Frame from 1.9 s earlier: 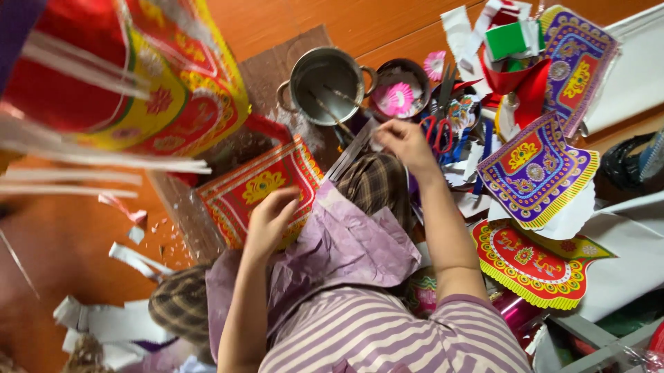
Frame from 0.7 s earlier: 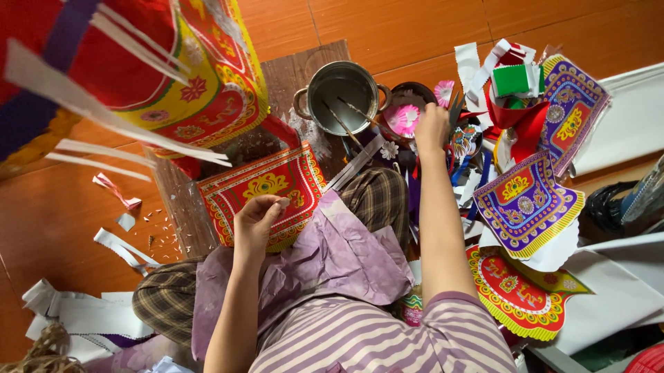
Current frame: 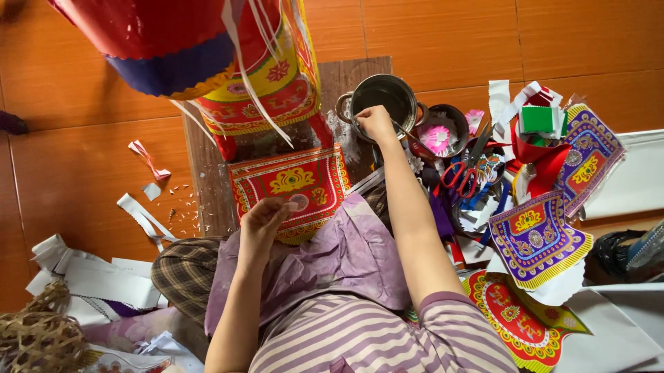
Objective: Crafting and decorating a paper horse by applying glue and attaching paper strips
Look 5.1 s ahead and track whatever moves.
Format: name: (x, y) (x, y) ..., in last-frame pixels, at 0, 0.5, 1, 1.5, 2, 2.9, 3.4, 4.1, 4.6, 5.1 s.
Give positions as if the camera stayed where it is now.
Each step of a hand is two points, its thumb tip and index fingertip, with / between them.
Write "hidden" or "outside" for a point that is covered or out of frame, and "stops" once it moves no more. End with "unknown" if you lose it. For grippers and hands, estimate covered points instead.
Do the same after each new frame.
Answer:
small yellow paper rosette: (292, 206) (299, 206) (302, 182) (296, 185) (291, 180) (142, 10) (156, 22) hidden hidden hidden
small yellow paper rosette: hidden hidden (317, 170) (309, 173) (304, 169) (309, 9) (312, 18) hidden hidden hidden
left hand: (290, 206)/(290, 204) (297, 209)/(300, 201) (303, 190)/(298, 174) (294, 192)/(295, 179) (291, 188)/(293, 180) (181, 81)/(154, 32) (205, 93)/(176, 41) (174, 86)/(170, 42) (219, 187)/(221, 175) (244, 186)/(248, 179)
right hand: (357, 121)/(354, 118) (371, 132)/(365, 133) (322, 179)/(311, 178) (302, 195)/(291, 194) (298, 193)/(283, 185) (278, 33)/(272, 23) (294, 40)/(286, 21) (286, 59)/(253, 11) (375, 146)/(374, 130) (374, 157)/(380, 131)

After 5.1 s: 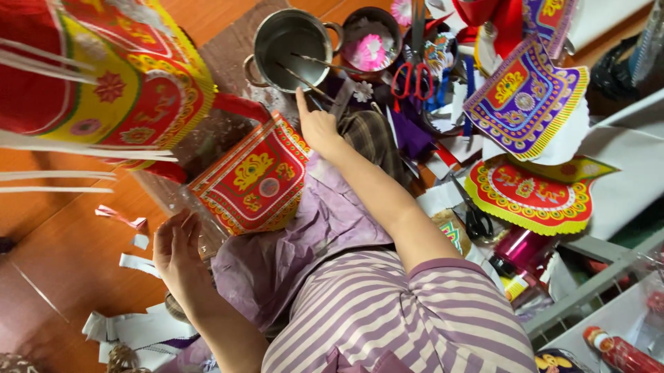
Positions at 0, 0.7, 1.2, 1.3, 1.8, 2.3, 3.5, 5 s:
white jagged paper face cutout: hidden (439, 123) (460, 102) (452, 80) (290, 168) (283, 192) (266, 196) outside
stack of white paper cutouts: hidden (439, 125) (460, 104) (452, 82) (293, 170) (285, 189) (413, 130) hidden
left hand: (175, 228)/(176, 219) (201, 212)/(205, 203) (206, 212)/(212, 203) (232, 218)/(233, 214) (293, 185)/(291, 177) (287, 204)/(281, 199) (261, 196)/(255, 190) outside
right hand: (308, 118)/(300, 88) (446, 119)/(450, 120) (465, 105)/(466, 105) (452, 103)/(449, 106) (316, 169)/(312, 172) (288, 207)/(274, 173) (412, 107)/(422, 88) outside

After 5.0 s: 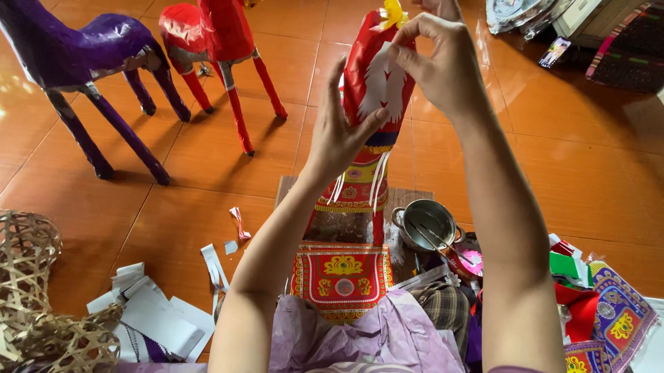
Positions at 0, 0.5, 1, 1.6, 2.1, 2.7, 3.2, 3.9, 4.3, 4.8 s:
white jagged paper face cutout: (382, 86) (382, 86) (387, 83) (394, 80) stops
left hand: (386, 113)/(346, 60) (385, 110)/(346, 61) (387, 111)/(349, 63) (358, 105)/(342, 69) (345, 142)/(356, 112) (325, 232)/(329, 222) (360, 258)/(363, 251) (363, 260)/(367, 253) (357, 264)/(361, 256) (362, 267)/(367, 258)
right hand: (382, 49)/(396, 53) (388, 49)/(406, 27) (399, 32)/outside (399, 108)/(430, 67) (391, 157)/(387, 117) (518, 301)/(520, 303) (507, 334)/(508, 329) (493, 340)/(488, 329) (516, 324)/(511, 323) (522, 323)/(524, 321)

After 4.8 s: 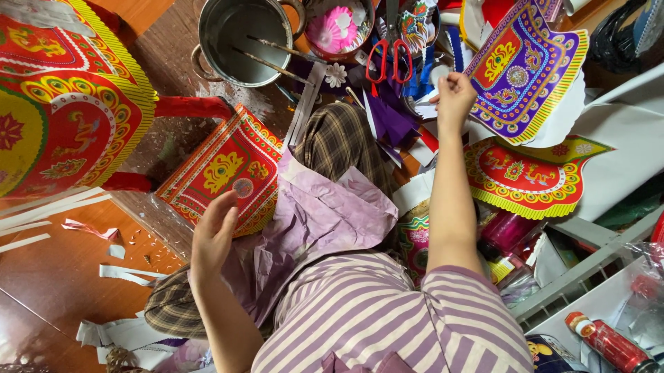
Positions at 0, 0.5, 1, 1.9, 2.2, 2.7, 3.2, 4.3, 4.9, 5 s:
black and white paper eye: (440, 78) (268, 193) outside outside hidden hidden hidden hidden hidden hidden
black and white paper eye: (441, 79) (273, 187) (181, 189) (99, 209) outside outside hidden hidden hidden hidden
left hand: (234, 210)/(234, 192) (286, 189)/(276, 169) (86, 248)/(69, 247) outside outside outside outside outside outside outside
right hand: (443, 78)/(444, 73) (290, 179)/(278, 177) (228, 172)/(203, 155) (155, 143)/(144, 138) outside outside outside outside outside outside

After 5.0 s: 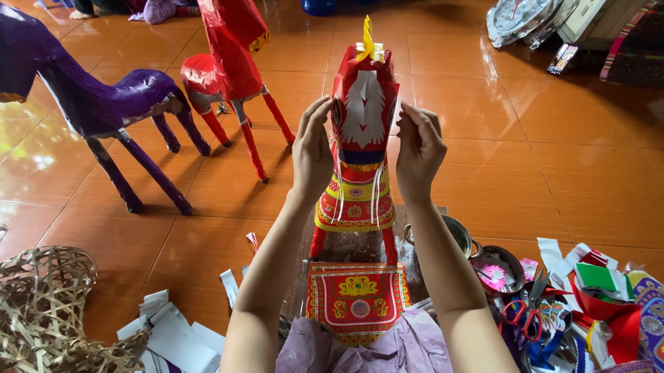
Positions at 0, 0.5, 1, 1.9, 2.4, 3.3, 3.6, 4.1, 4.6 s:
blue pen: hidden hidden hidden hidden hidden hidden (422, 248) (465, 291) (483, 190)
left hand: (319, 124)/(333, 98) (333, 122)/(350, 95) (319, 110)/(338, 89) (311, 164)/(321, 143) (293, 237)/(289, 234) (301, 259)/(304, 258) (300, 259)/(300, 251) (304, 216)/(287, 188) (325, 187)/(292, 153)
right hand: (403, 117)/(400, 104) (404, 131)/(394, 113) (398, 126)/(387, 112) (400, 156)/(395, 147) (448, 263)/(448, 267) (408, 259)/(409, 261) (412, 254)/(412, 253) (464, 288)/(489, 273) (464, 196)/(458, 184)

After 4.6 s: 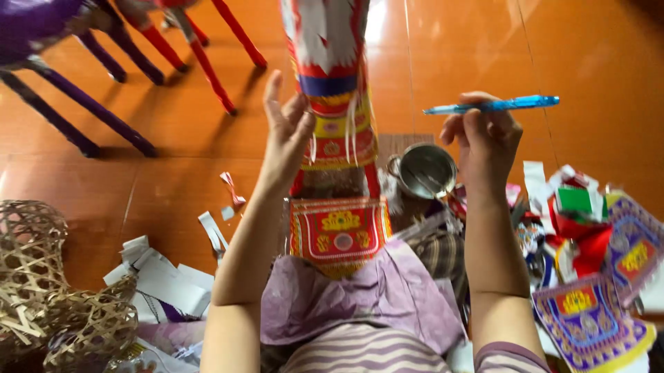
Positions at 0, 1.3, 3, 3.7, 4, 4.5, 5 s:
blue pen: (493, 105) outside hidden hidden hidden (391, 192) (403, 212)
left hand: (313, 113)/(274, 77) (317, 90)/(299, 56) (326, 99)/(297, 59) (270, 211)/(273, 206) (265, 221)/(268, 218) (312, 202)/(312, 198) (376, 256)/(383, 250)
right hand: (470, 114)/(464, 101) outside unknown

